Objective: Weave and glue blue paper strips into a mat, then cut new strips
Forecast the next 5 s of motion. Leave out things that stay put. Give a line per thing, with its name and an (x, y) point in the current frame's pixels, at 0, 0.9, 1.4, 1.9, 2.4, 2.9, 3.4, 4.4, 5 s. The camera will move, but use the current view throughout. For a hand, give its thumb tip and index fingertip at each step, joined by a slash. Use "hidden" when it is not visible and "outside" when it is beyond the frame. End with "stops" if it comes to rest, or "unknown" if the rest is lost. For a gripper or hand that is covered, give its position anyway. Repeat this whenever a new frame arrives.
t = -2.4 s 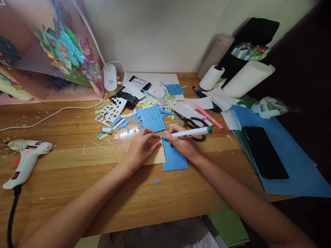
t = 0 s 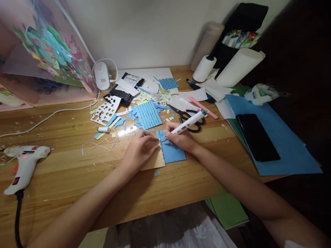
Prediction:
white marker with teal end: (186, 125) (189, 137) (189, 136) (190, 136) (188, 136) (187, 138) (185, 141) (190, 128) (188, 124)
pale yellow card: (155, 156) (155, 156) (155, 157) (156, 156) (156, 156) (156, 156) (156, 156) (156, 145) (156, 145)
left hand: (159, 145)/(160, 141) (159, 146)/(160, 142) (159, 146)/(160, 142) (160, 146)/(160, 141) (160, 146)/(160, 142) (160, 146)/(160, 142) (159, 146)/(159, 142) (159, 135)/(160, 134) (159, 135)/(161, 133)
right hand: (163, 132)/(170, 137) (164, 136)/(170, 141) (163, 140)/(172, 145) (163, 140)/(172, 144) (163, 145)/(171, 149) (164, 148)/(173, 152) (164, 155)/(173, 157) (165, 126)/(171, 127) (164, 124)/(171, 128)

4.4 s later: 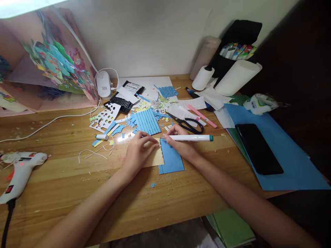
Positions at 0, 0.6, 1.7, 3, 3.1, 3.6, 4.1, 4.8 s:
white marker with teal end: (188, 138) (187, 134) (188, 134) (186, 132) (186, 132) (202, 136) (181, 144) (179, 141)
pale yellow card: (154, 154) (154, 155) (155, 154) (155, 155) (155, 155) (155, 154) (154, 163) (156, 162)
left hand: (157, 144)/(158, 143) (157, 144)/(159, 142) (158, 144)/(159, 142) (158, 144)/(158, 143) (158, 144)/(158, 142) (157, 143)/(158, 142) (157, 150)/(157, 149) (157, 150)/(158, 148)
right hand: (164, 135)/(169, 136) (163, 133)/(170, 137) (163, 134)/(170, 138) (165, 140)/(174, 144) (164, 139)/(173, 143) (173, 126)/(173, 130) (169, 148)/(176, 134) (167, 143)/(174, 132)

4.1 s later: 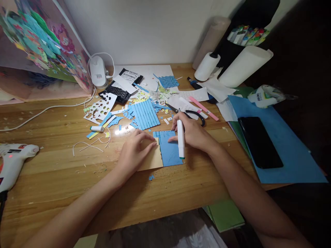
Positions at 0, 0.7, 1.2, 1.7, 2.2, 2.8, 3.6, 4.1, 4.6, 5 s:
white marker with teal end: (180, 137) (178, 134) (188, 139) (192, 135) (190, 136) (191, 135) (191, 136) (188, 141) (187, 143) (189, 141)
right hand: (168, 141)/(175, 127) (165, 136)/(174, 124) (167, 131)/(167, 124) (162, 134)/(170, 139) (161, 135)/(169, 140) (162, 138)/(169, 143) (163, 146)/(172, 151) (165, 155)/(173, 158) (165, 159)/(175, 162) (164, 154)/(172, 157)

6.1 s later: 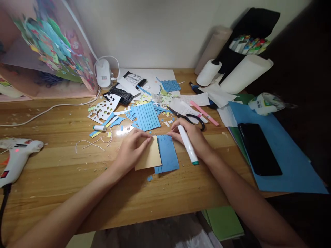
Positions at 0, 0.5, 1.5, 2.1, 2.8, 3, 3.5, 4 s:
white marker with teal end: (187, 143) (194, 144) (187, 138) (188, 137) (188, 135) (189, 135) (188, 135) (186, 137)
left hand: (150, 138)/(152, 139) (154, 143)/(155, 140) stops
right hand: (169, 133)/(173, 131) (170, 131)/(166, 128) (162, 134)/(169, 139) (162, 134)/(170, 139) (163, 136)/(172, 142) (164, 136)/(171, 142) (164, 141)/(175, 146) (164, 149)/(174, 153)

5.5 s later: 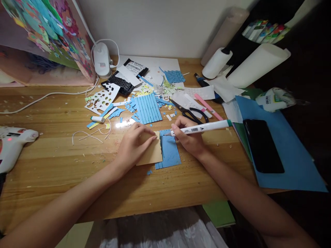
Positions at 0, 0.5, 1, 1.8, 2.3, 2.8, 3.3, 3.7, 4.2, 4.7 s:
white marker with teal end: (201, 128) (200, 130) (190, 172) (181, 169) (183, 167) (183, 167) (184, 166) (183, 165) (196, 138) (191, 138)
pale yellow card: (151, 149) (152, 163) (151, 159) (149, 157) (149, 156) stops
small blue card: (167, 149) (169, 149) (166, 148) (162, 141) stops
left hand: (155, 137)/(156, 136) (154, 145)/(153, 144) (153, 142)/(153, 142) (150, 140)/(149, 140) stops
right hand: (171, 125)/(177, 133) (169, 131)/(166, 128) (176, 165)/(179, 161) (166, 157)/(170, 158) (169, 158)/(172, 158) (170, 155)/(172, 157) (171, 156)/(172, 158) (171, 156)/(172, 158) (171, 129)/(165, 124) (160, 135)/(168, 138)

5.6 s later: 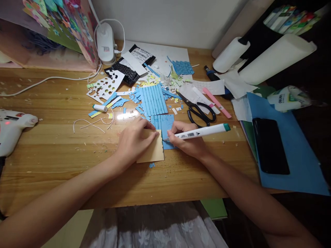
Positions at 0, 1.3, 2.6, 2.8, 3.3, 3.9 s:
white marker with teal end: (199, 132) (198, 132) (186, 149) (186, 149) (199, 115) (192, 114)
pale yellow card: (152, 147) (152, 147) (150, 138) stops
small blue card: (165, 132) (165, 132) (166, 139) stops
left hand: (156, 132)/(153, 131) (156, 132)/(154, 132) (150, 120)/(149, 122) stops
right hand: (167, 133)/(176, 140) (166, 137)/(176, 143) (171, 146)/(166, 133) (170, 143)/(165, 130) (174, 104)/(168, 102) (163, 111)/(170, 121)

